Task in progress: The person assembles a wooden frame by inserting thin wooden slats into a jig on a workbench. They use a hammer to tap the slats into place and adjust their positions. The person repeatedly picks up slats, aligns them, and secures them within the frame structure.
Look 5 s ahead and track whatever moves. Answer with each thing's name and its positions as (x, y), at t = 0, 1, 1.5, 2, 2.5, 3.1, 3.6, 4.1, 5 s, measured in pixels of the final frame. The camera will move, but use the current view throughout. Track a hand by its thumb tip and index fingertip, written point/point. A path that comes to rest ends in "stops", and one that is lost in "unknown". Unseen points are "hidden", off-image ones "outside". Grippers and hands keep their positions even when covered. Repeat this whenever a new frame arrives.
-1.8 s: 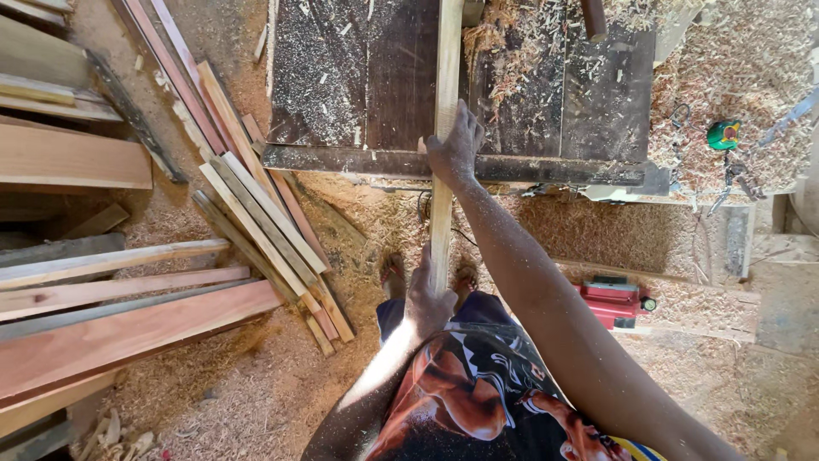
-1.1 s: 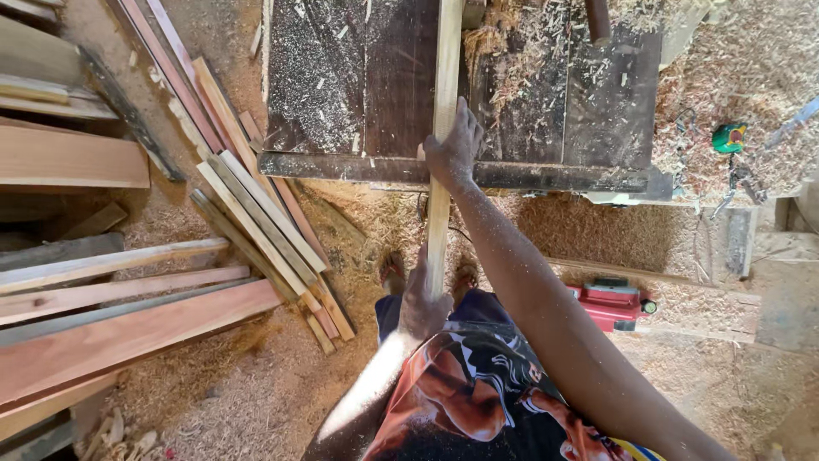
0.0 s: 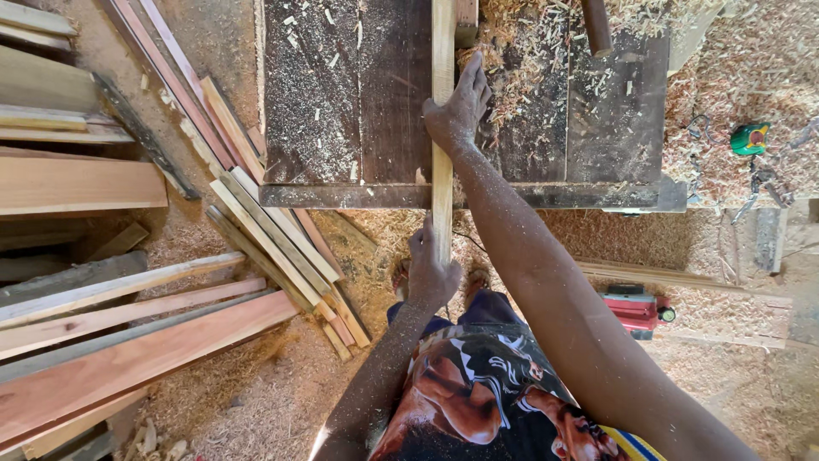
long pale wooden slat: (443, 115) (440, 63) (439, 40) (438, 23) (435, 15) outside outside outside (412, 248)
left hand: (452, 260)/(422, 215) (447, 209)/(418, 182) (445, 187)/(417, 158) (441, 164)/(415, 134) (442, 134)/(406, 109) (439, 104)/(402, 76) (444, 70)/(408, 40) (449, 57)/(416, 12) (394, 413)/(368, 368)
right hand: (431, 99)/(488, 44) (420, 70)/(484, 25) (418, 72)/(478, 34) (423, 78)/(475, 38) (488, 140)/(521, 102) (525, 179)/(553, 142) (524, 178)/(554, 142) (527, 177)/(555, 141) (416, 246)/(394, 203)

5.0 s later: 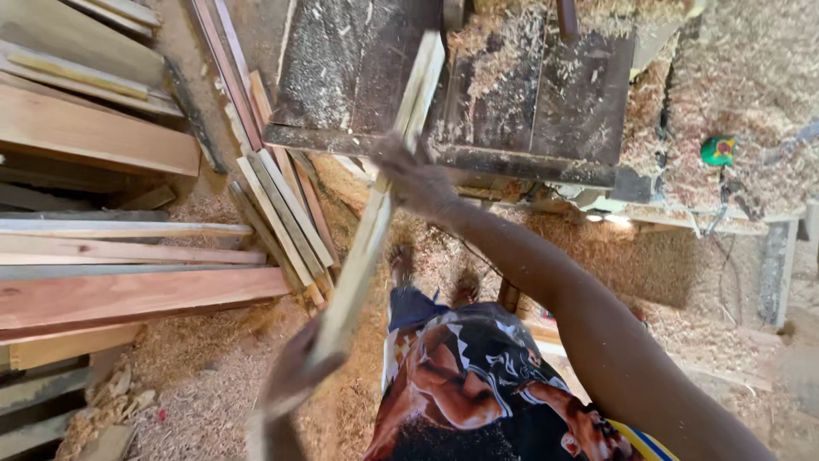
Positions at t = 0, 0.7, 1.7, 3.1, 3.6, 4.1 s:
long pale wooden slat: (381, 199) (397, 124) (428, 122) (430, 61) (430, 50) (421, 113)
left hand: (338, 349)/(325, 310) (395, 270)/(385, 245) (409, 247)/(403, 227) (422, 205)/(403, 168) (428, 139)/(413, 110) (407, 258)/(403, 236)
right hand: (388, 202)/(370, 152) (377, 158)/(419, 121) (419, 151)/(450, 114) (423, 75)/(473, 22) (416, 69)/(470, 40) (410, 195)/(415, 204)

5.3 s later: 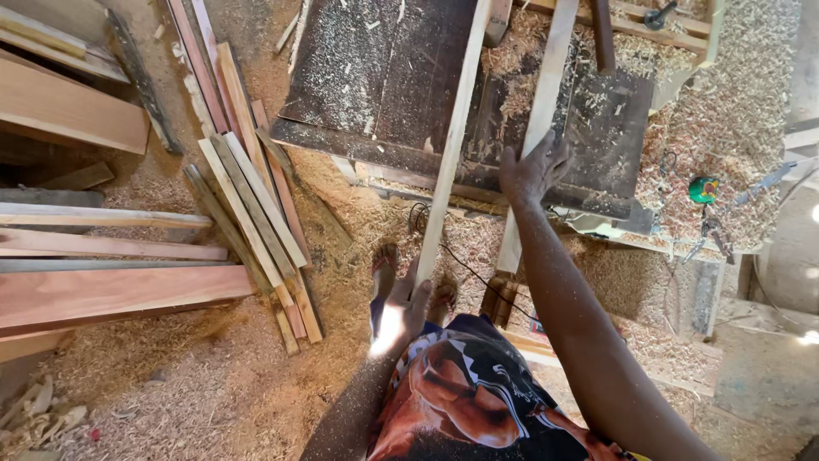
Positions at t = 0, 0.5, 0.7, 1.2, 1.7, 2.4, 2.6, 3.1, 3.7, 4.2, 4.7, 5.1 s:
long pale wooden slat: (454, 138) (453, 140) (454, 134) (456, 106) (460, 88) (464, 56) (464, 47) (463, 36) (466, 18) outside outside outside
left hand: (424, 280)/(418, 255) (425, 278)/(415, 255) (426, 268)/(416, 245) (436, 244)/(418, 218) (437, 236)/(421, 201) (440, 196)/(424, 164) (440, 182)/(425, 149) (442, 156)/(426, 123) (447, 124)/(441, 101) (452, 96)/(428, 58) (467, 70)/(438, 33) (463, 89)/(440, 57)
right hand: (500, 147)/(550, 127) (444, 134)/(489, 104) (446, 123)/(494, 93) (450, 97)/(503, 59) (455, 69)/(512, 26) (449, 57)/(501, 43) (450, 65)/(498, 46) (451, 53)/(497, 38) (446, 73)/(490, 51) (530, 151)/(555, 133) (534, 164)/(562, 148) (536, 159)/(564, 140)

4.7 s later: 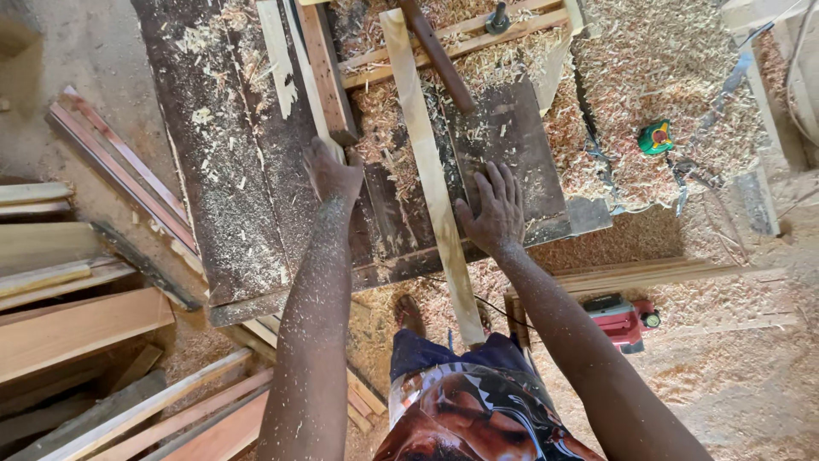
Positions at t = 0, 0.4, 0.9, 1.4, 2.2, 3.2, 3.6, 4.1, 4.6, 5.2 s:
long pale wooden slat: (308, 74) (316, 94) (356, 304) (352, 359) (367, 214) (353, 179) (345, 162) (346, 163) (347, 168) (378, 275)
left hand: (354, 149)/(308, 133) (356, 172)/(320, 156) (375, 454)/(361, 434) (373, 388)/(370, 370) (406, 368)/(395, 345) (391, 314)/(378, 292) (382, 289)/(370, 269) (396, 293)/(366, 265) (393, 275)/(363, 252) (439, 425)/(434, 404)
right hand: (461, 202)/(480, 172) (461, 194)/(480, 162) (389, 302)/(346, 285) (233, 361)/(242, 305) (371, 236)/(384, 201) (360, 221)/(379, 177) (361, 232)/(375, 195) (357, 206)/(370, 170) (353, 205)/(373, 177) (418, 370)/(430, 359)

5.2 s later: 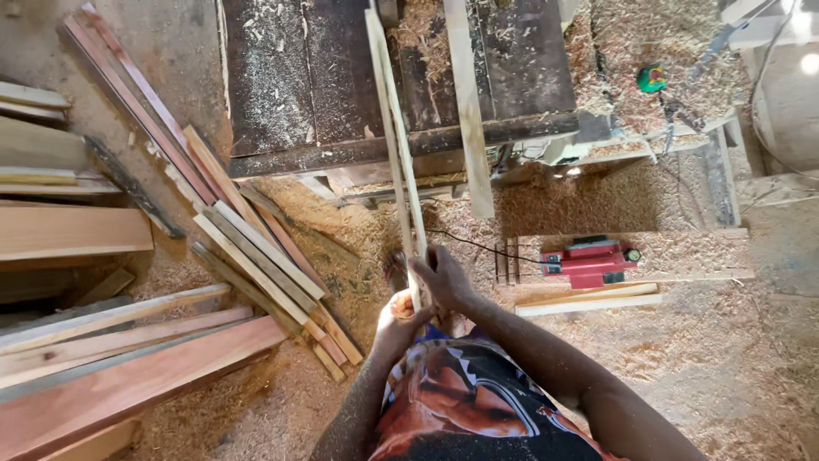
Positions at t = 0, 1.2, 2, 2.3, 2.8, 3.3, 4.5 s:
long pale wooden slat: (393, 160) (362, 153) (356, 154) (369, 149) (393, 145) (395, 142) (387, 103)
flat pale wooden slat: (466, 90) (606, 241) (620, 377) hidden hidden hidden hidden
thin pale wooden strip: (406, 154) (608, 242) (620, 377) hidden hidden hidden hidden
left hand: (433, 307)/(428, 294) (384, 315)/(379, 304) (365, 307)/(348, 278) (387, 294)/(374, 272) (421, 273)/(394, 240) (415, 277)/(397, 236) (409, 228)/(387, 189)
right hand: (417, 261)/(428, 259) (557, 328)/(578, 328) (570, 362)/(574, 383) (540, 300)/(564, 296) (386, 164)/(417, 123) (394, 142)/(405, 103) (384, 97)/(409, 48)

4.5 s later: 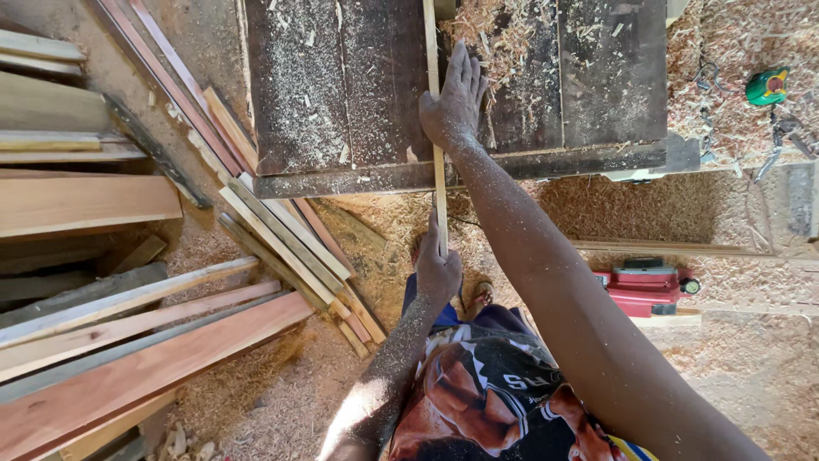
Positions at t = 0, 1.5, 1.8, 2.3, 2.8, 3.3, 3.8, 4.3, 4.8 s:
long pale wooden slat: (435, 109) (425, 25) (422, 12) outside outside outside outside (432, 142) (107, 264)
left hand: (450, 253)/(429, 209) (439, 167)/(421, 141) (434, 148)/(418, 123) (453, 115)/(413, 87) (438, 77)/(406, 47) (445, 43)/(403, 2) (432, 31)/(399, 14) (444, 292)/(429, 266) (297, 350)/(288, 324)
right hand: (431, 96)/(467, 40) (424, 50)/outside (422, 59)/(460, 0) (416, 70)/(458, 17) (553, 126)/(595, 92) (555, 128)/(594, 97) (557, 122)/(595, 89) (488, 159)/(507, 108) (302, 272)/(292, 220)

